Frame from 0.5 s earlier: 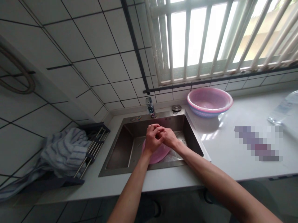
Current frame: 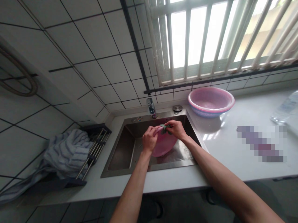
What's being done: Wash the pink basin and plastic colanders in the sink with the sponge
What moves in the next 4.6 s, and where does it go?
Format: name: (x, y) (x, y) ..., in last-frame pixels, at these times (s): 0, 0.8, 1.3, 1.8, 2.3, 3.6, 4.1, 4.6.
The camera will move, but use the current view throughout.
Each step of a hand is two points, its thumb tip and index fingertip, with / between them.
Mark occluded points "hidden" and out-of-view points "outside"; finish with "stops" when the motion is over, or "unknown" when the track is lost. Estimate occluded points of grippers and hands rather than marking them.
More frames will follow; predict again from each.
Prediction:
small pink plastic colander: (163, 142) (165, 147) (164, 147) (163, 142) (164, 143) (164, 145) (164, 147) (164, 148)
green scouring sponge cloth: (164, 128) (167, 132) (169, 133) (170, 127) (163, 129) (167, 130) (168, 131) (163, 133)
left hand: (159, 131)/(161, 127) (156, 132)/(159, 128) (157, 133)/(160, 129) (152, 130)/(153, 127) (154, 131)/(157, 127) (154, 132)/(157, 128) (155, 133)/(158, 129) (156, 133)/(160, 130)

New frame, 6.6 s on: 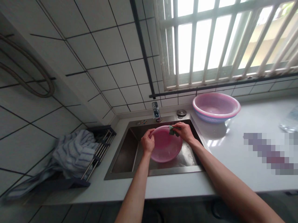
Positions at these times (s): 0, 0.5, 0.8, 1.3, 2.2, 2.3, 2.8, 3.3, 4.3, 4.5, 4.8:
small pink plastic colander: (166, 144) (166, 147) (166, 149) (165, 142) (166, 137) (167, 137) (169, 139) (180, 140) (167, 143) (165, 141) (166, 140)
green scouring sponge cloth: (173, 131) (173, 134) (172, 135) (175, 130) (182, 123) (184, 120) (175, 133) (164, 143) (180, 144) hidden hidden
left hand: (153, 135)/(156, 130) (155, 136)/(158, 131) (155, 137)/(158, 132) (152, 134)/(153, 130) (154, 134)/(152, 130) (155, 135)/(153, 130) (156, 130)/(161, 132) (162, 132)/(165, 131) (150, 129)/(150, 128) (150, 119)/(149, 109) (156, 110)/(158, 105)
right hand: (173, 129)/(171, 128) (171, 130)/(170, 129) (171, 131)/(169, 130) (175, 128)/(173, 127) (187, 118)/(186, 118) (189, 118)/(188, 118) (177, 127)/(177, 127) (162, 141)/(160, 142) (173, 131)/(173, 134) (173, 128)/(171, 133) (174, 126)/(172, 131)

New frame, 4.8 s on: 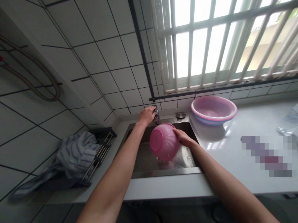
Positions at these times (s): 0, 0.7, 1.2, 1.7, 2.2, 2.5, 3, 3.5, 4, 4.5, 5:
small pink plastic colander: (164, 142) (164, 141) (165, 141) (162, 148) (163, 146) (162, 147) (162, 148) (163, 149) (163, 148) (165, 150) (163, 150)
green scouring sponge cloth: hidden hidden hidden (185, 126) (167, 131) (161, 139) (167, 139) (162, 140) (161, 140) (166, 141) (163, 142)
left hand: (156, 113)/(157, 108) (154, 108)/(156, 107) (141, 123)/(142, 121) (155, 136)/(157, 141) (157, 133)/(161, 137) (152, 131)/(159, 136) unknown
right hand: (173, 128)/(171, 134) (172, 129)/(170, 133) (174, 127)/(171, 133) (181, 129)/(183, 126) (168, 133)/(164, 132) (159, 147)/(155, 145) (165, 140)/(160, 134) (162, 145)/(155, 142) (161, 146)/(154, 145) (164, 140)/(160, 136) (163, 141)/(159, 136)

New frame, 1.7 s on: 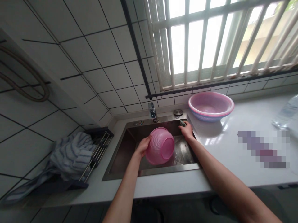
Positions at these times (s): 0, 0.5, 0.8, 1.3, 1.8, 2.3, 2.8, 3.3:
green scouring sponge cloth: (182, 124) (164, 129) (158, 137) (164, 138) (159, 139) (159, 139) (163, 139) (161, 141)
right hand: (179, 126)/(181, 124) (165, 132)/(161, 130) (157, 146)/(152, 144) (162, 138)/(158, 133) (159, 143)/(152, 141) (159, 145)/(152, 144) (162, 139)/(157, 135) (160, 140)/(156, 135)

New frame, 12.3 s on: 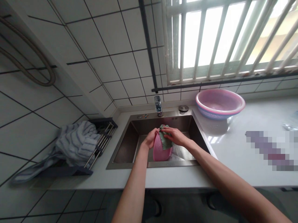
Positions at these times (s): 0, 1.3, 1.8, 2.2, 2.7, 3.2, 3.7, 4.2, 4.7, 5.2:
small pink plastic colander: (162, 146) (164, 138) (164, 137) (164, 138) (163, 138) (163, 137) (164, 138) (164, 139) (164, 145) (167, 138)
green scouring sponge cloth: (165, 138) (164, 134) (165, 134) (165, 134) (163, 136) (159, 133) (161, 134) (161, 134) (165, 133) (169, 131)
right hand: (164, 136)/(160, 131) (167, 132)/(161, 128) (168, 132)/(161, 127) (169, 131)/(162, 127) (166, 137)/(160, 131) (164, 138)/(156, 133) (164, 137)/(158, 130) (164, 133)/(160, 127) (164, 137)/(160, 130) (167, 129)/(164, 122)

